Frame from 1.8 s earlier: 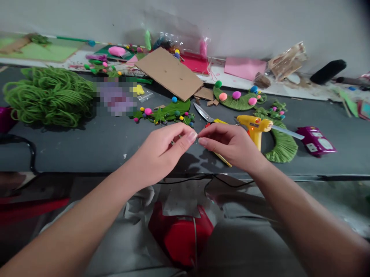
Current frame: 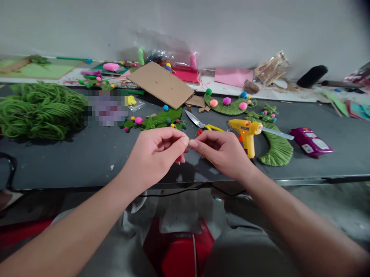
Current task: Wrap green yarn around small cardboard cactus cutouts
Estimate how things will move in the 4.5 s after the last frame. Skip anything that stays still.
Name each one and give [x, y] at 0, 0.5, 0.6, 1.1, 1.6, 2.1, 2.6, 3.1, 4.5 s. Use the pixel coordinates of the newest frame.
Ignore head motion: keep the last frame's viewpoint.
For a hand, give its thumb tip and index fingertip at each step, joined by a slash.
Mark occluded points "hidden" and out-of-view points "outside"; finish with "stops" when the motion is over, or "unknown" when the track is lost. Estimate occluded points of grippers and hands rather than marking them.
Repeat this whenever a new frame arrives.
left hand: [188, 140]/[192, 148] [194, 143]/[195, 144] [197, 145]/[194, 147] [188, 146]/[188, 152] [189, 145]/[190, 151] [183, 140]/[179, 152] [159, 130]/[161, 129] [183, 134]/[181, 143] [184, 135]/[178, 146]
right hand: [187, 147]/[193, 152] [189, 144]/[197, 153] [189, 145]/[196, 152] [187, 148]/[193, 152] [188, 147]/[194, 152] [189, 145]/[193, 149] [205, 126]/[203, 133] [189, 139]/[191, 140] [185, 144]/[188, 145]

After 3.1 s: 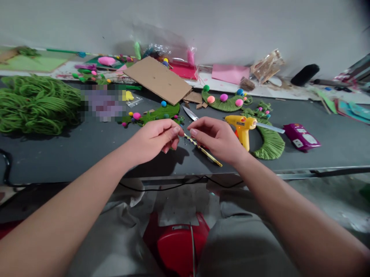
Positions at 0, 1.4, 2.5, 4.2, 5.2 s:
small cardboard cutout partly wrapped in green yarn: hidden hidden [169, 143] [180, 130] [168, 139]
yellow hot glue gun: [242, 126] [242, 126] [242, 126] [242, 126] [203, 140]
left hand: [182, 128]/[179, 137] [182, 129]/[177, 140] [170, 150]/[158, 143] [179, 131]/[177, 133] [165, 140]/[156, 149]
right hand: [188, 132]/[189, 134] [183, 138]/[186, 138] [190, 138]/[189, 139] [238, 142]/[261, 151] [195, 147]/[197, 158]

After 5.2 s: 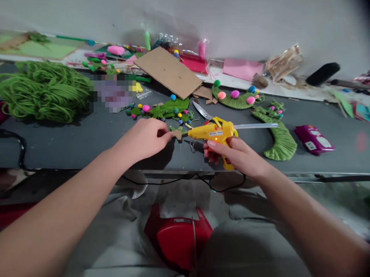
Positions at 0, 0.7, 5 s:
yellow hot glue gun: [219, 136] [208, 135] [211, 137]
right hand: [206, 143]/[207, 154] [197, 142]/[207, 157] [199, 143]/[216, 160]

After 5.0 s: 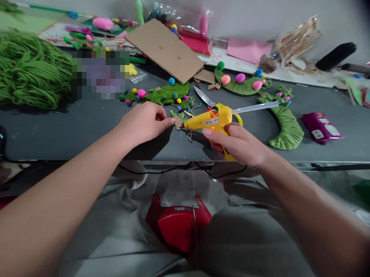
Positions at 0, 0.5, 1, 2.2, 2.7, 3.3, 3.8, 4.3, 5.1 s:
small cardboard cutout partly wrapped in green yarn: [179, 122] [178, 121] [179, 120] [180, 121] [179, 121] [178, 114] [179, 113] [182, 119] [184, 120]
yellow hot glue gun: [216, 122] [215, 123] [236, 116] [263, 103] stops
strand of green yarn: hidden hidden hidden [199, 117] [197, 109] [199, 118] [200, 131] [201, 128] [205, 132]
left hand: [176, 121]/[162, 127] [176, 121]/[162, 127] [176, 121]/[162, 128] [178, 122]/[167, 127] [176, 122]/[166, 128] [173, 113]/[168, 113] [177, 119]/[170, 110] [180, 119]/[181, 119] [181, 120]/[179, 120]
right hand: [201, 131]/[220, 149] [201, 131]/[219, 149] [219, 120]/[220, 137] [248, 128]/[262, 143] [208, 114]/[202, 113] [213, 111]/[209, 111] [207, 142]/[212, 139] [207, 132]/[205, 135] [206, 124]/[209, 133]

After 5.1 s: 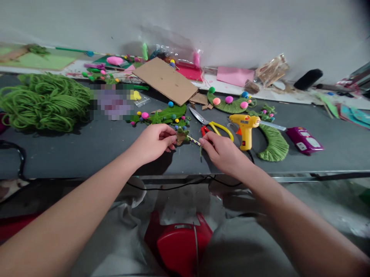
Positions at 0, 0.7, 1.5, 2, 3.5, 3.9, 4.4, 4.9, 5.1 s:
small cardboard cutout partly wrapped in green yarn: [182, 138] [185, 134] [191, 139] [192, 138] [192, 133] [192, 129] [192, 130] [194, 145] [195, 143]
strand of green yarn: [200, 148] [195, 146] [197, 142] [197, 143] [199, 136] [194, 135] hidden hidden hidden
left hand: [179, 138]/[177, 138] [184, 134]/[180, 132] [188, 141]/[186, 139] [189, 140]/[187, 138] [188, 134]/[183, 131] [187, 129]/[183, 128] [192, 137]/[188, 134] [195, 143]/[191, 140] [195, 145]/[191, 141]
right hand: [201, 141]/[204, 148] [198, 148]/[195, 149] [199, 140]/[198, 143] [199, 140]/[199, 143] [204, 140]/[202, 140] [195, 144]/[193, 148] [189, 151]/[187, 154] [195, 141]/[192, 144] [199, 138]/[199, 141]

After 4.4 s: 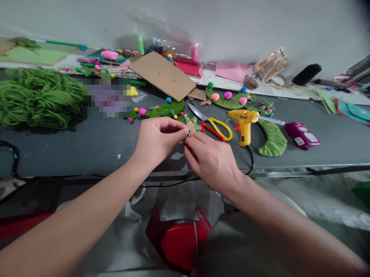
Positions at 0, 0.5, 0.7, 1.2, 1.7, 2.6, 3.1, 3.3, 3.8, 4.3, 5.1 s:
small cardboard cutout partly wrapped in green yarn: [191, 125] [193, 140] [194, 139] [191, 126] [191, 123] [194, 139] [191, 126] [191, 123] [194, 122] [195, 124] [192, 117]
left hand: [191, 132]/[187, 130] [195, 139]/[190, 136] [195, 140]/[190, 136] [186, 128]/[181, 125] [186, 125]/[182, 123] [194, 142]/[190, 139] [186, 130]/[181, 127] [187, 127]/[183, 126] [189, 127]/[183, 121] [193, 132]/[193, 134] [194, 125]/[192, 127]
right hand: [188, 147]/[187, 150] [194, 136]/[191, 140] [199, 134]/[198, 136] [206, 130]/[204, 136] [192, 136]/[193, 142] [195, 134]/[197, 136] [207, 128]/[207, 133] [203, 129]/[206, 136] [193, 129]/[194, 138] [198, 130]/[203, 139] [195, 130]/[190, 137]

